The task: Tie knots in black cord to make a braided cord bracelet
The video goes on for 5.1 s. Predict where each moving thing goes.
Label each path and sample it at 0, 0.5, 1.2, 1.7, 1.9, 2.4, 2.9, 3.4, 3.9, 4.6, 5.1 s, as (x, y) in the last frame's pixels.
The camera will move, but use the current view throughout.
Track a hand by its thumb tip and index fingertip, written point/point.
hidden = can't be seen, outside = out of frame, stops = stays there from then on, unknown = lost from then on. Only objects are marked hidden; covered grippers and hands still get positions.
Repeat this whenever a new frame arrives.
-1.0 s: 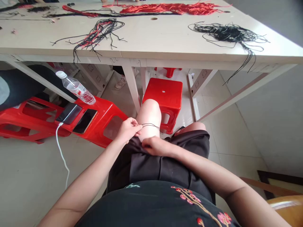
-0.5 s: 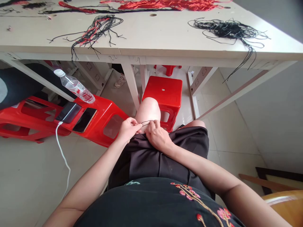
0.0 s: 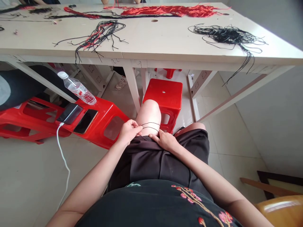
black cord strands: (148, 125) (149, 125) (144, 129) (144, 119) (144, 119) (142, 115) (143, 113) (143, 111) (144, 109) stops
left hand: (143, 127)/(136, 126) (144, 127)/(137, 126) (145, 127)/(138, 126) (143, 121)/(139, 118) (143, 119)/(138, 117) (142, 116)/(136, 114) (142, 114)/(136, 112) (141, 111)/(136, 109) stops
right hand: (150, 135)/(158, 133) (157, 131)/(156, 131) (146, 124)/(152, 111) (146, 109)/(151, 98) (146, 107)/(151, 97) (145, 103)/(149, 94) (145, 99)/(149, 98) (145, 97)/(149, 102) (145, 94)/(149, 101) (144, 93)/(149, 101) (145, 91)/(149, 100)

